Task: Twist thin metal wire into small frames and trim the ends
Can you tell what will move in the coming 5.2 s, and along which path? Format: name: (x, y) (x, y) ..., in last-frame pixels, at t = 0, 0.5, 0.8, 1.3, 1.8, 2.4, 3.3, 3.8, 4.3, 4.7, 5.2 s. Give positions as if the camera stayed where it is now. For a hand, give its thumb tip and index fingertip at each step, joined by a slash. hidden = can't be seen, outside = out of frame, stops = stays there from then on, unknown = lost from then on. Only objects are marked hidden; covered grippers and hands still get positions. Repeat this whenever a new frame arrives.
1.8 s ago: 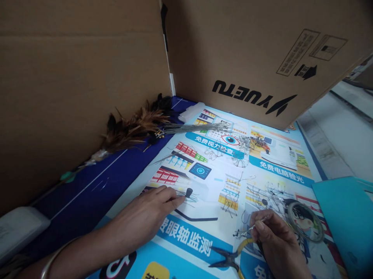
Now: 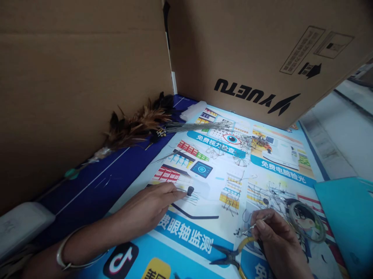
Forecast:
small twisted wire frame: (249, 229) (254, 233) (271, 251) (283, 237) (282, 239) (278, 239) (276, 234) (276, 236) (276, 236) (280, 242) outside
left hand: (168, 201)/(188, 195) (178, 206)/(187, 199) (233, 237)/(241, 235) (282, 238)/(277, 249) (280, 238)/(273, 258) (277, 240)/(270, 263) (272, 234)/(264, 255) (272, 235)/(265, 260) (273, 235)/(267, 262) (275, 239)/(273, 261) outside
right hand: (258, 222)/(259, 223) (263, 227)/(265, 229) (282, 247)/(282, 246) (293, 238)/(293, 236) (292, 239)/(296, 252) (287, 234)/(288, 246) (287, 235)/(283, 240) (284, 233)/(284, 237) (283, 235)/(284, 239) (290, 241)/(284, 236) outside

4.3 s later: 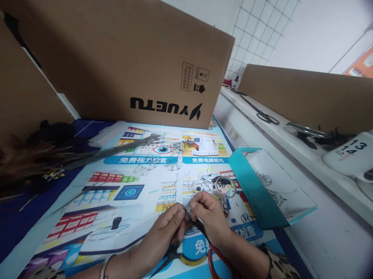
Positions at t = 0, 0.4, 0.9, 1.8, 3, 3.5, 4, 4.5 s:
small twisted wire frame: (188, 208) (188, 210) (186, 234) (186, 225) (198, 251) stops
left hand: (184, 208)/(184, 230) (185, 210)/(188, 226) (190, 237)/(193, 252) (189, 228)/(193, 241) (196, 249)/(197, 260) stops
right hand: (191, 203)/(194, 206) (192, 205)/(191, 204) (190, 232)/(187, 233) (188, 227)/(184, 227) (197, 192)/(195, 194) (191, 187)/(194, 189) (204, 186)/(205, 189) (198, 188)/(198, 188)

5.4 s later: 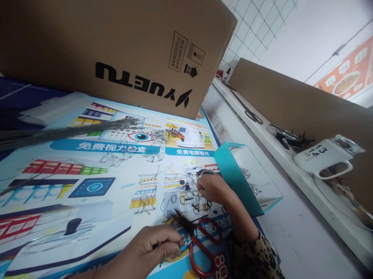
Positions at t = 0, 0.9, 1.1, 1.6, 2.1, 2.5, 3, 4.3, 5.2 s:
small twisted wire frame: (182, 247) (182, 246) (182, 246) (181, 246) (182, 245) (162, 208) (165, 209) (160, 199) (154, 206)
left hand: (180, 244)/(180, 254) (179, 243)/(182, 251) (179, 244)/(182, 251) (179, 243)/(181, 254) (180, 244)/(180, 254) (167, 203)/(171, 212) (166, 203)/(168, 212) (158, 194)/(159, 207) (158, 196)/(158, 205)

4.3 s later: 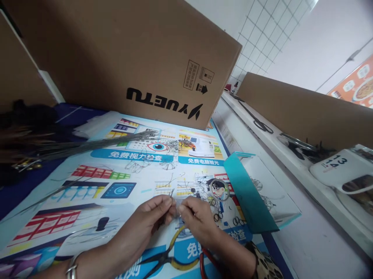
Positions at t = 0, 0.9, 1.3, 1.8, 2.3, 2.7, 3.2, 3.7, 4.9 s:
small twisted wire frame: (174, 205) (169, 210) (168, 206) (172, 207) (179, 207) (181, 211) (183, 212) (181, 218) (139, 197)
left hand: (173, 199)/(173, 211) (172, 201)/(172, 210) (171, 198)/(172, 207) (174, 202)/(180, 209) (178, 204)/(177, 220) (182, 212)/(179, 228) (180, 213)/(177, 232) (181, 219)/(179, 234) (138, 203)/(148, 195)
right hand: (181, 208)/(182, 217) (169, 223)/(175, 229) (170, 227)/(177, 235) (168, 226)/(176, 236) (183, 206)/(178, 198) (186, 205)/(184, 213) (189, 203)/(190, 210) (182, 213)/(187, 225) (141, 200)/(136, 203)

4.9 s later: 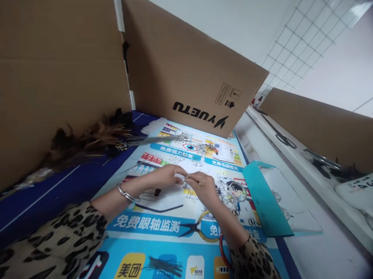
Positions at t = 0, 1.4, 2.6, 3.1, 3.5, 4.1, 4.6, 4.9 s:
small twisted wire frame: (185, 178) (189, 181) (185, 180) (181, 185) (191, 176) (190, 175) (190, 172) (194, 177)
left hand: (183, 182)/(189, 179) (189, 183)/(189, 188) (183, 176)/(187, 174) (183, 169)/(184, 172) (190, 176)/(190, 185) (191, 177)/(193, 180) (191, 172)/(188, 181) (193, 178)/(188, 188)
right hand: (187, 180)/(184, 181) (193, 179)/(193, 181) (187, 183)/(183, 184) (184, 184)/(181, 187) (197, 183)/(191, 179) (190, 192)/(183, 189) (193, 189)/(186, 186) (195, 181)/(193, 174)

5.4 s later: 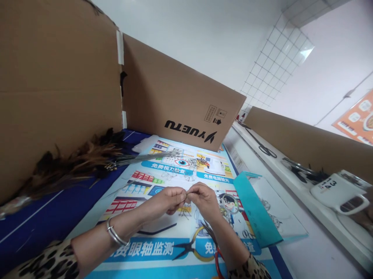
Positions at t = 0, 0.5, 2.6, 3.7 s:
red-handled scissors: (217, 254) (219, 255) (237, 254) (250, 259)
small twisted wire frame: (187, 195) (189, 199) (193, 210) (215, 211)
left hand: (187, 194)/(184, 204) (189, 197)/(188, 205) (191, 207)/(187, 218) (216, 211)/(213, 221)
right hand: (189, 195)/(187, 196) (223, 238)/(219, 232) (230, 252)/(228, 252) (236, 256)/(235, 251)

